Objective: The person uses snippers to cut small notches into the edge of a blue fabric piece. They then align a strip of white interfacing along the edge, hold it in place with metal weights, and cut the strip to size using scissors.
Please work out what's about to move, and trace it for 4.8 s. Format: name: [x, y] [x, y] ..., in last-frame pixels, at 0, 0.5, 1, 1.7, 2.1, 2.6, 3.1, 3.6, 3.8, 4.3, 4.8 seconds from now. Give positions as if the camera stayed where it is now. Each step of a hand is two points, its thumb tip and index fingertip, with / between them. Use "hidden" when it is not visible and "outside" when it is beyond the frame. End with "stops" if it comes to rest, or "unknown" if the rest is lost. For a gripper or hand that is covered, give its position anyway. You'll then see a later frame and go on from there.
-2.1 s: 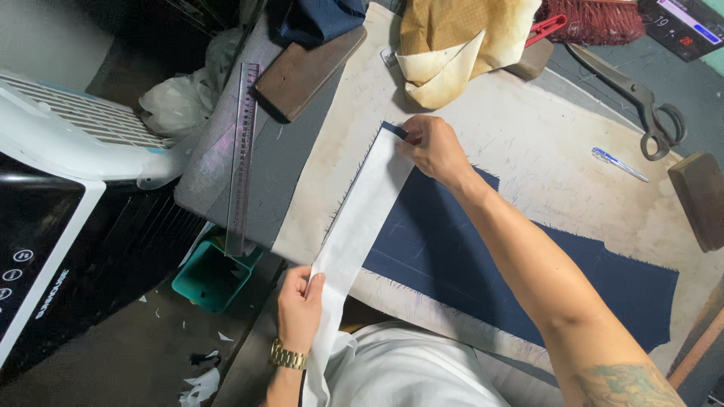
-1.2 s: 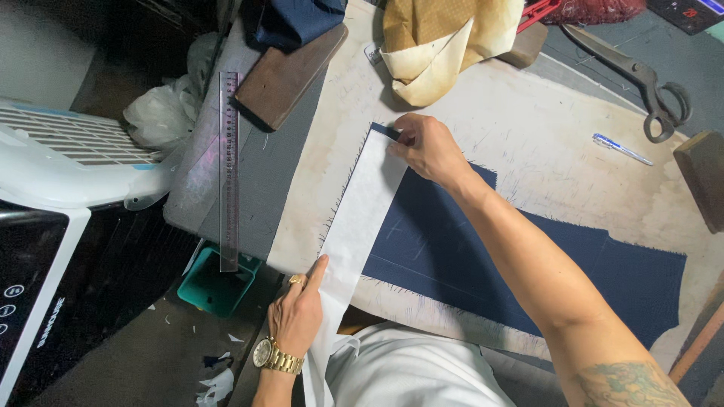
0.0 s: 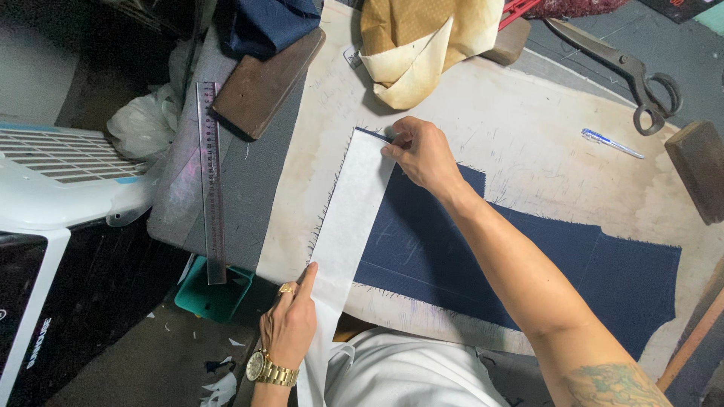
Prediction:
long white interfacing strip: [345, 237] [344, 238] [343, 239] [343, 239] [346, 229] [353, 219] [351, 213] [343, 208] [345, 209] [351, 207] [352, 207]
large metal tailor's scissors: [628, 70] [628, 70] [628, 70] [628, 70] [628, 70] [628, 70] [628, 70] [628, 70] [628, 70] [638, 98] [519, 221]
left hand: [302, 297]/[312, 265] [300, 294]/[312, 264] [300, 295]/[311, 264] [306, 293]/[317, 264] [327, 263]/[323, 270] [333, 263]/[348, 239] [330, 262]/[348, 240] [322, 261]/[342, 238] [321, 257]/[342, 240] [321, 251]/[346, 241] [328, 252]/[347, 242]
right hand: [385, 151]/[393, 134] [385, 147]/[394, 136] [384, 149]/[394, 137] [385, 148]/[395, 135] [387, 151]/[394, 134] [365, 184]/[365, 176] [587, 185]/[594, 175] [652, 240]/[661, 229] [660, 142]/[654, 126] [657, 162]/[660, 110] [528, 257]/[527, 256]

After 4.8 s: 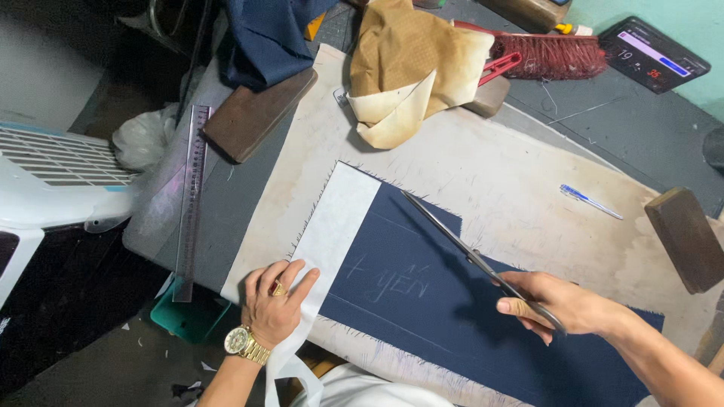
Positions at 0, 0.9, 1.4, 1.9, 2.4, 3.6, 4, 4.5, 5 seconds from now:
large metal tailor's scissors: [489, 269] [448, 215] [468, 225] [451, 212] [441, 211] [437, 209] [427, 205] [429, 206] [476, 176]
right hand: [496, 307]/[497, 306] [462, 255]/[483, 253] [491, 262]/[509, 265] [471, 251]/[490, 252] [460, 248]/[462, 244] [453, 248]/[469, 246] [442, 246]/[455, 241] [443, 246]/[460, 242] [500, 225]/[501, 189]

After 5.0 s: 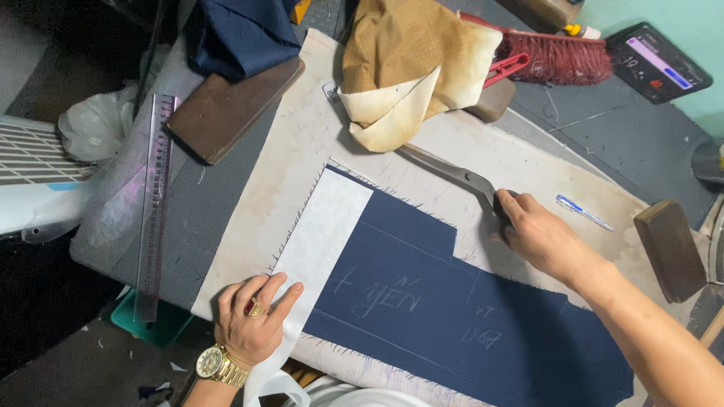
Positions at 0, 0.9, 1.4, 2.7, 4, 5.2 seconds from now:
long white interfacing strip: [312, 249] [318, 243] [308, 251] [303, 265] [306, 261] [311, 256]
rectangular metal weight: [670, 251] [670, 251] [670, 251] [670, 251] [670, 251] [666, 237]
left hand: [274, 295]/[301, 284] [288, 321]/[300, 283] [273, 302]/[293, 289] [261, 319]/[255, 324] [261, 313]/[258, 325] [263, 320]/[280, 285]
right hand: [496, 236]/[498, 198] [168, 340]/[242, 292] [346, 192]/[373, 168] [346, 192]/[358, 175] [348, 188]/[360, 169] [646, 268]/[671, 250]

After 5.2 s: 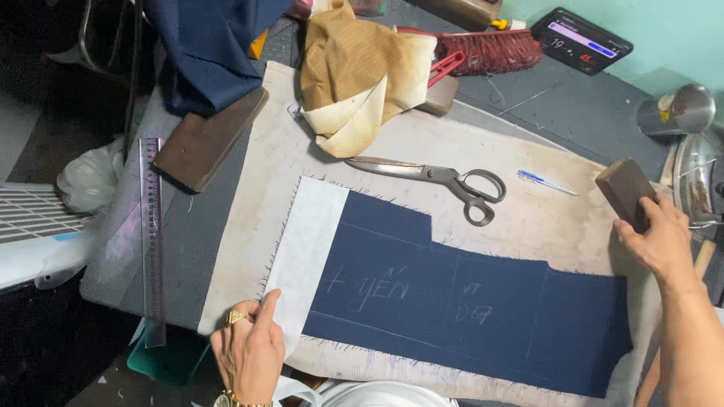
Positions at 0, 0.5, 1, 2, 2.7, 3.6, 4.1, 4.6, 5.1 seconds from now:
long white interfacing strip: [302, 262] [299, 257] [294, 276] [281, 299] [280, 299] [283, 294] [283, 291] [284, 291] [280, 297]
large metal tailor's scissors: [441, 177] [441, 177] [441, 177] [437, 169] [396, 327] [382, 329] [370, 325] [364, 322] [350, 320]
rectangular metal weight: [628, 192] [558, 174] [314, 197] [341, 198] stops
left hand: [266, 328]/[277, 293] [264, 322]/[274, 288] [265, 323]/[273, 290] [248, 344]/[254, 333] [250, 346]/[260, 326] [277, 330]/[247, 321] stops
right hand: [616, 224]/[635, 204] [534, 196]/[556, 184] [327, 226]/[332, 201] [477, 210]/[467, 191] [411, 371]/[412, 357] [403, 368]/[419, 358] [386, 367]/[387, 342] [378, 369]/[394, 346] [362, 372]/[386, 348]

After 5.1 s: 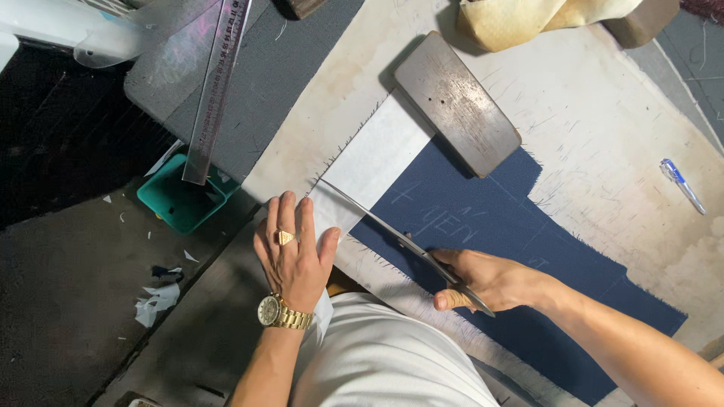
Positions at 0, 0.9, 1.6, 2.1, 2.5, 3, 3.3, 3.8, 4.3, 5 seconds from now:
long white interfacing strip: [348, 192] [323, 251] [314, 313] [462, 355] [430, 330] [387, 336] [397, 375] [393, 402] outside [528, 350]
large metal tailor's scissors: [414, 248] [442, 268] [597, 300] [615, 331] stops
rectangular metal weight: [457, 104] [457, 104] [457, 104] [457, 104] [465, 121] [386, 198] [356, 191] [351, 185] [347, 179] [347, 179]
left hand: [337, 228]/[308, 200] [316, 240]/[275, 216] [313, 291]/[310, 289] [480, 374]/[475, 366] [428, 130]/[489, 87] [355, 219]/[384, 176] [333, 224]/[340, 187] [345, 236]/[362, 209] [404, 365]/[411, 351] [384, 302]/[372, 298]
right hand: [420, 306]/[439, 291] [455, 315]/[462, 307] [547, 325]/[566, 346] [466, 349]/[471, 311] [487, 363]/[488, 343] [437, 388]/[444, 369] outside/[449, 402] outside outside outside

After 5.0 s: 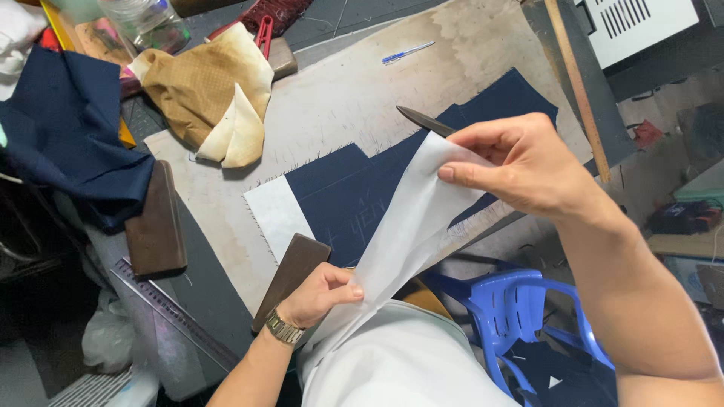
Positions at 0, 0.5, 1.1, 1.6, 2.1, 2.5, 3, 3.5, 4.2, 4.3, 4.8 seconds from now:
long white interfacing strip: [403, 228] [415, 176] [267, 221] [288, 227] [307, 232] [293, 219] [289, 223] [310, 226] [325, 171] [337, 170] [296, 194]
left hand: [369, 291]/[364, 298] [363, 317]/[357, 326] [178, 277]/[177, 280] [212, 264]/[219, 267] [283, 238]/[265, 239] [308, 254]/[274, 260] [340, 290]/[313, 293] [297, 293]/[301, 301] [344, 170]/[326, 134] [344, 187]/[336, 174] [247, 215]/[238, 228]
right hand: [438, 175]/[435, 154] [439, 69]/[438, 58] [373, 162]/[371, 158] [395, 155]/[401, 146] [393, 134]/[399, 125] [403, 135]/[403, 130] [405, 135]/[402, 128] [407, 132]/[404, 126] [397, 122]/[399, 110] [408, 108]/[413, 96] [375, 153]/[378, 146]

